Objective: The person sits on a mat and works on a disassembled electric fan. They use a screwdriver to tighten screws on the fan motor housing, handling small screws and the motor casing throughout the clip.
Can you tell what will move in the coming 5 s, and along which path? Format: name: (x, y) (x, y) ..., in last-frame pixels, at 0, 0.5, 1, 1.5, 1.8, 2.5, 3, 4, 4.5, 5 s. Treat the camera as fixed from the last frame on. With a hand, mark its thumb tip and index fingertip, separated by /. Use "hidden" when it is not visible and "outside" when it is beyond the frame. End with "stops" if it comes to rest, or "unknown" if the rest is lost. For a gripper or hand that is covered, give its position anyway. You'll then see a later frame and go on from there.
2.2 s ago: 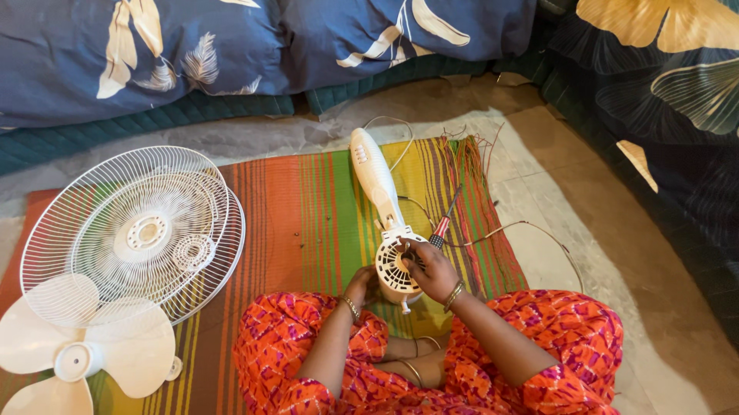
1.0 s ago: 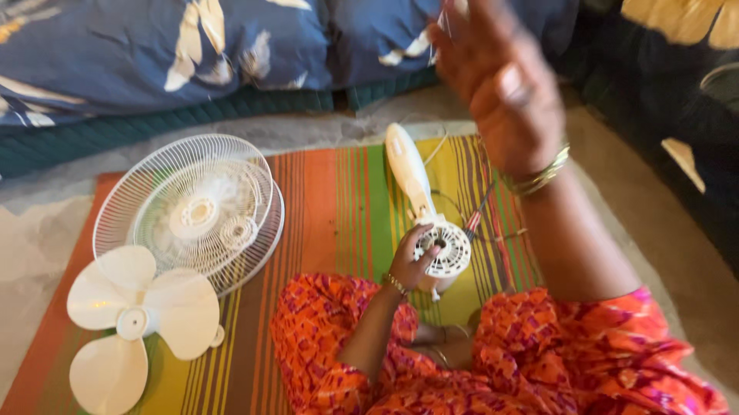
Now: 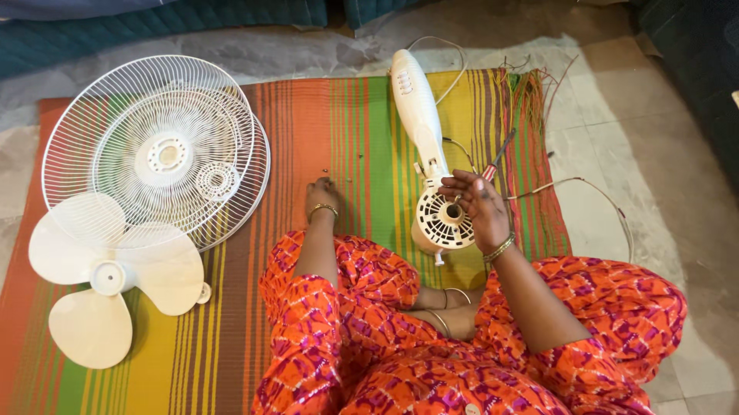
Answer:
small dark screw: hidden hidden hidden (460, 219) (500, 214) (456, 219) (451, 222) stops
left hand: (333, 185)/(327, 179) (328, 182)/(328, 181) (401, 208)/(397, 204) (458, 225)/(455, 222) (444, 210)/(435, 197) (432, 210)/(436, 210) (435, 210)/(437, 206) (429, 211)/(435, 204) (432, 219)/(440, 208) (430, 213)/(438, 205)
right hand: (479, 179)/(456, 175) (477, 183)/(467, 173) (451, 209)/(446, 193) (463, 231)/(465, 215) (514, 219)/(517, 206) (458, 223)/(463, 215) (458, 225)/(460, 216) stops

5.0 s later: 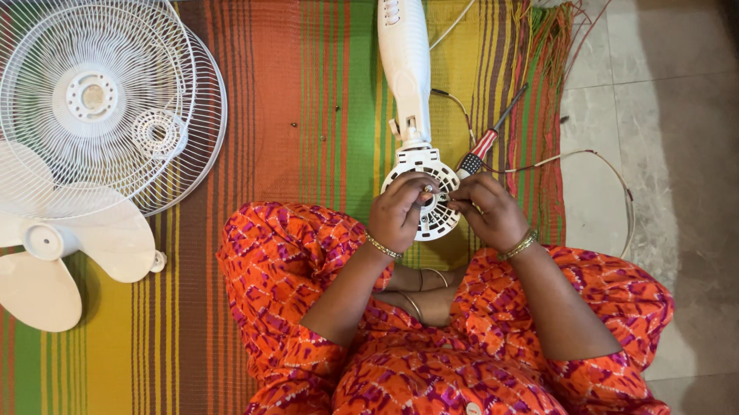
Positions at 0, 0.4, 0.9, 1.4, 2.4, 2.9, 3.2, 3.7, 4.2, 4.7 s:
right hand: (452, 206)/(455, 195) (452, 206)/(455, 195) (452, 203)/(455, 194) (450, 203)/(453, 194) (451, 204)/(454, 195) (451, 204)/(453, 196) (441, 214)/(439, 204) (437, 217)/(441, 206) (437, 223)/(437, 212) (438, 220)/(441, 206)

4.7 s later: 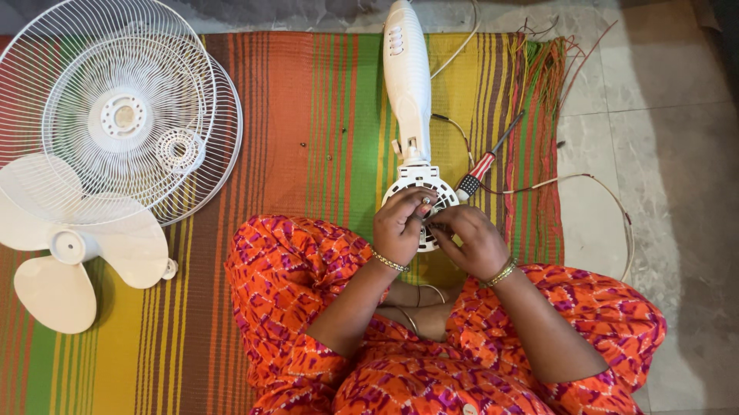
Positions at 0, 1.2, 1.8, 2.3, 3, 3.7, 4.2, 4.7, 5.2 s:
screwdriver with stars-and-stripes handle: (482, 167) (482, 167) (482, 167) (482, 167) (482, 167) (482, 167) (492, 163) (645, 306) (489, 301)
removable metal screwdriver shaft: (509, 130) (509, 130) (509, 130) (509, 130) (509, 130) (509, 130) (513, 126) (554, 251) (437, 273)
right hand: (435, 231)/(438, 218) (436, 237)/(426, 230) (430, 236)/(431, 226) (433, 238)/(430, 229) (430, 236)/(434, 228) (502, 167)/(504, 175) (485, 167)/(482, 180) (663, 298)/(694, 281) (483, 293)/(512, 273)

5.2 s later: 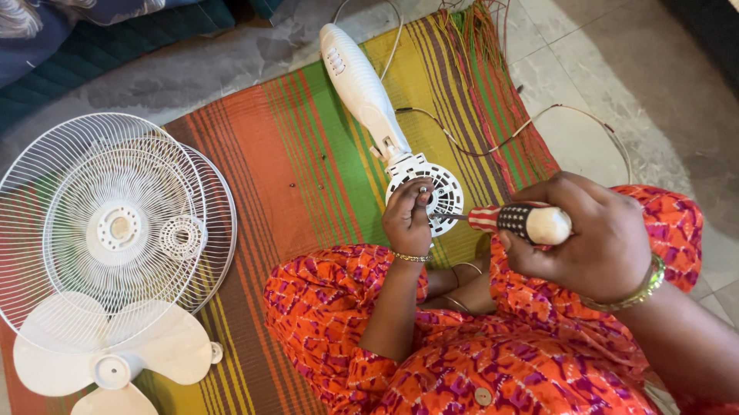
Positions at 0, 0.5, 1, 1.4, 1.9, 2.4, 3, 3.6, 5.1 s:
screwdriver with stars-and-stripes handle: (506, 219) (502, 211) (602, 132) (566, 137) (617, 142) (626, 185) (707, 125) (625, 163) (542, 219)
removable metal screwdriver shaft: (450, 216) (443, 214) (522, 143) (509, 146) (517, 138) (510, 192) (230, 385) (587, 188) (445, 187)
left hand: (424, 190)/(429, 185) (425, 189)/(430, 183) (425, 186)/(428, 177) (425, 181)/(432, 176) (438, 189)/(424, 168) (514, 191)/(529, 175) outside/(234, 410) (515, 202)/(521, 190) (407, 175)/(438, 182)
right hand: (507, 232)/(524, 203) (511, 220)/(532, 198) (607, 130)/(628, 142) (569, 133)/(578, 131) (641, 129)/(614, 127) (605, 156)/(564, 168) (640, 155)/(619, 137) (643, 157)/(613, 138) (512, 231)/(504, 194)

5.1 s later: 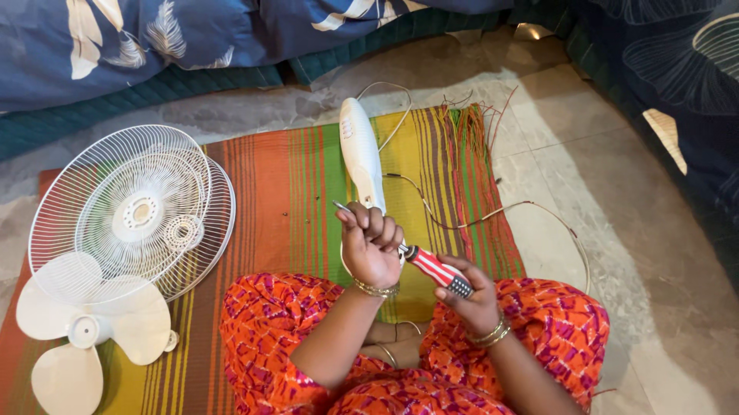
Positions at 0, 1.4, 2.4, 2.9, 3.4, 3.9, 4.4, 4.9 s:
screwdriver with stars-and-stripes handle: (434, 269) (456, 234) (452, 240) (449, 238) (427, 227) stops
removable metal screwdriver shaft: (367, 226) (447, 198) (443, 201) (443, 200) (434, 201) stops
left hand: (342, 211)/(366, 223) (384, 234)/(391, 223) (371, 214)/(378, 216) (378, 219)/(382, 219) stops
right hand: (437, 290)/(440, 258) (448, 253)/(469, 230) (441, 263)/(461, 235) (442, 263)/(459, 234) (393, 247)/(396, 233) (383, 254)/(385, 232) (387, 255)/(387, 238) (389, 255)/(382, 245)

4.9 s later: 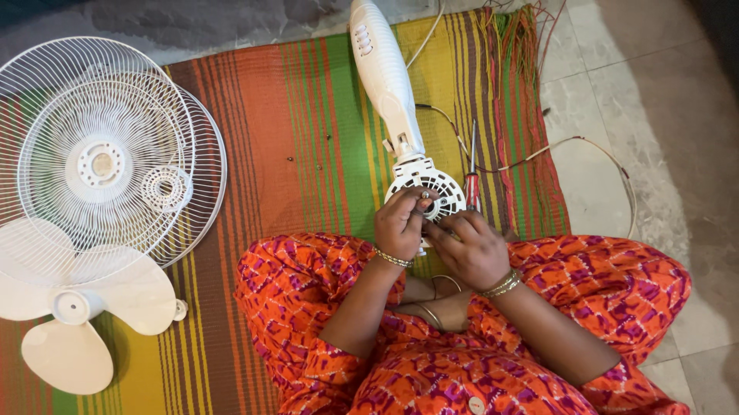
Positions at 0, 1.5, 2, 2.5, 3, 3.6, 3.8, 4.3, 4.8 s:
right hand: (436, 239)/(428, 228) (456, 212)/(454, 210) (456, 211)/(454, 208) (438, 230)/(435, 224) (439, 230)/(439, 226) (435, 234)/(436, 227) (434, 235)/(438, 229) (441, 236)/(438, 231) (452, 218)/(462, 216)

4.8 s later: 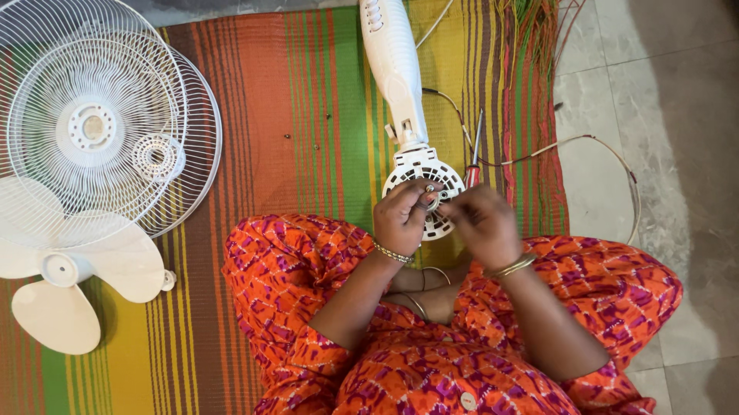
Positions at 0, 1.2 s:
screwdriver with stars-and-stripes handle: (472, 175) (718, 274)
removable metal screwdriver shaft: (478, 136) (577, 239)
right hand: (451, 207)/(461, 205) (738, 274)/outside

